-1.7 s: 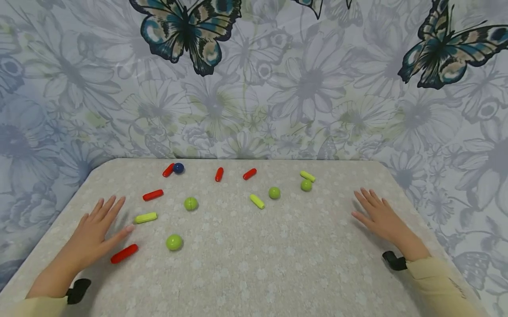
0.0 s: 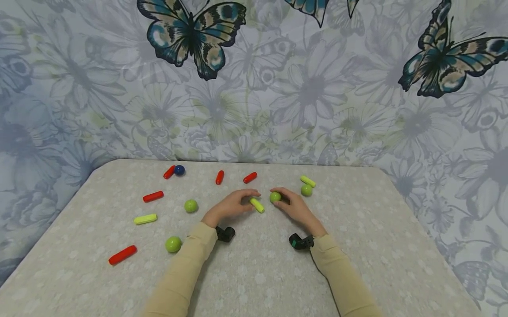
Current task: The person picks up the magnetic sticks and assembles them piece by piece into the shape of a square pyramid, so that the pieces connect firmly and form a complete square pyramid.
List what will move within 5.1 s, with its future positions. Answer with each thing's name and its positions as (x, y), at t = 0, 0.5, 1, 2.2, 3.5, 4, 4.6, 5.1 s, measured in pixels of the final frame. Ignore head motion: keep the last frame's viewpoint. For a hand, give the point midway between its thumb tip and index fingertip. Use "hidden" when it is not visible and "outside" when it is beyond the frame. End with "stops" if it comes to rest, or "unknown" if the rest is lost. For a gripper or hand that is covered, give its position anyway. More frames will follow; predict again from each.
yellow-green magnetic stick: (257, 205) (254, 208) (249, 229) (245, 236) stops
green magnetic ball: (275, 197) (275, 197) (275, 197) (272, 214) (262, 235) stops
green magnetic ball: (173, 244) (173, 244) (173, 244) (173, 244) (173, 244) (173, 244) (174, 246) (200, 237)
left hand: (252, 202) (246, 211) (242, 231) (238, 238) (239, 239) (232, 234) (175, 246) (199, 238)
right hand: (266, 196) (266, 196) (266, 195) (262, 215) (253, 235) stops

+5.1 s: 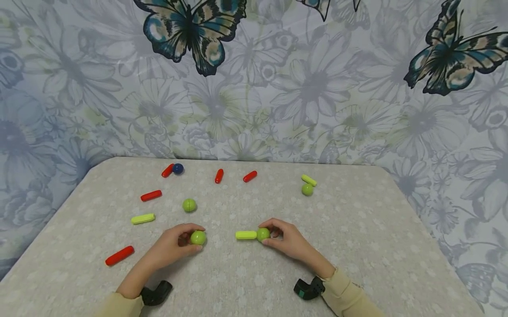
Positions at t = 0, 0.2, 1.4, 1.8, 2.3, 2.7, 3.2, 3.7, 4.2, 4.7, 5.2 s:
green magnetic ball: (264, 234) (264, 234) (253, 256) stops
green magnetic ball: (198, 238) (217, 237) (250, 223) stops
yellow-green magnetic stick: (309, 180) (309, 180) (309, 180) (309, 180) (309, 180) (309, 180) (308, 170) (237, 213) (236, 217) stops
left hand: (198, 238) (215, 238) (241, 220) (241, 248) (251, 259) stops
right hand: (254, 235) (254, 235) (247, 255) (251, 250) (303, 190) (308, 180) (302, 174) (236, 213) (233, 218) stops

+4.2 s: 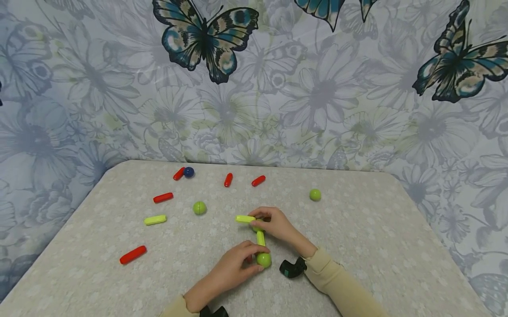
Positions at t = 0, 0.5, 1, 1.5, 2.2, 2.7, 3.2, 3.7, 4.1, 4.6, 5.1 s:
green magnetic ball: (315, 195) (315, 195) (315, 195) (315, 195) (315, 195) (315, 195) (315, 194) (315, 193) (303, 194) (248, 210) (239, 219)
right hand: (243, 220) (241, 223) (241, 223) (241, 223) (241, 224) (243, 221) (290, 184) (303, 192) (292, 192) (238, 210) (230, 220)

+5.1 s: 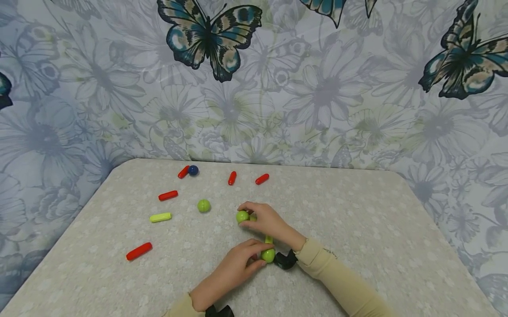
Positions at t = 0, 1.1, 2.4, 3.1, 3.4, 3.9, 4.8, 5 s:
yellow-green magnetic stick: (269, 239) (269, 239) (269, 239) (275, 238) (273, 236) (269, 234) (257, 250) (256, 251)
green magnetic ball: (268, 255) (269, 255) (273, 255) (275, 255) (274, 256) (263, 250) (240, 254) (240, 254)
green magnetic ball: (267, 221) (267, 221) (267, 221) (275, 220) (273, 221) (273, 218) (275, 246) (274, 249)
yellow-green magnetic stick: hidden (256, 218) (259, 221) (258, 220) (258, 219) (258, 214) (270, 230) (270, 231)
green magnetic ball: (243, 217) (225, 222) (239, 217) (242, 218) (242, 216) (244, 208) (267, 216) (268, 215)
left hand: (264, 255) (264, 254) (235, 217) (239, 217) (237, 216) (256, 241) (238, 254) (238, 254)
right hand: (233, 218) (252, 220) (256, 219) (255, 218) (259, 219) (259, 217) (262, 212) (262, 213)

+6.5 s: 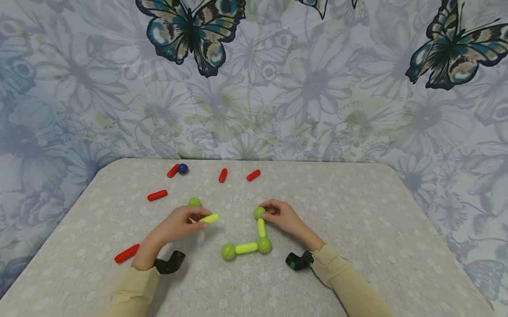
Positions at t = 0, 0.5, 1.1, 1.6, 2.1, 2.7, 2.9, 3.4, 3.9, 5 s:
yellow-green magnetic stick: (208, 219) (239, 215) (243, 216) stops
green magnetic ball: (194, 203) (194, 203) (194, 203) (193, 204) (211, 213) (228, 215) stops
red magnetic stick: (127, 254) (127, 254) (127, 254) (127, 254) (127, 254) (127, 254) (127, 254) (127, 254) (127, 254) (201, 233)
left hand: (203, 221) (235, 217) (231, 214) (194, 204) (206, 212) (223, 214) (225, 214) (193, 206) (139, 244) (197, 225)

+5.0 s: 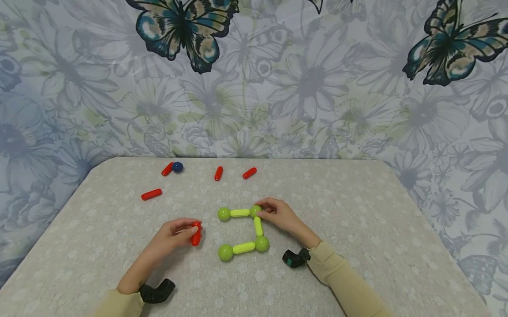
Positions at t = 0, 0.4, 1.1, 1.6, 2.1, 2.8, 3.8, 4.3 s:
red magnetic stick: (196, 233) (221, 233) stops
red magnetic stick: (152, 194) (152, 194) (152, 194) (152, 194) (152, 194) (152, 194) (170, 210) (212, 228)
left hand: (192, 225) (215, 226) (212, 218) (217, 220) (218, 221) (189, 196) (164, 213) (207, 229)

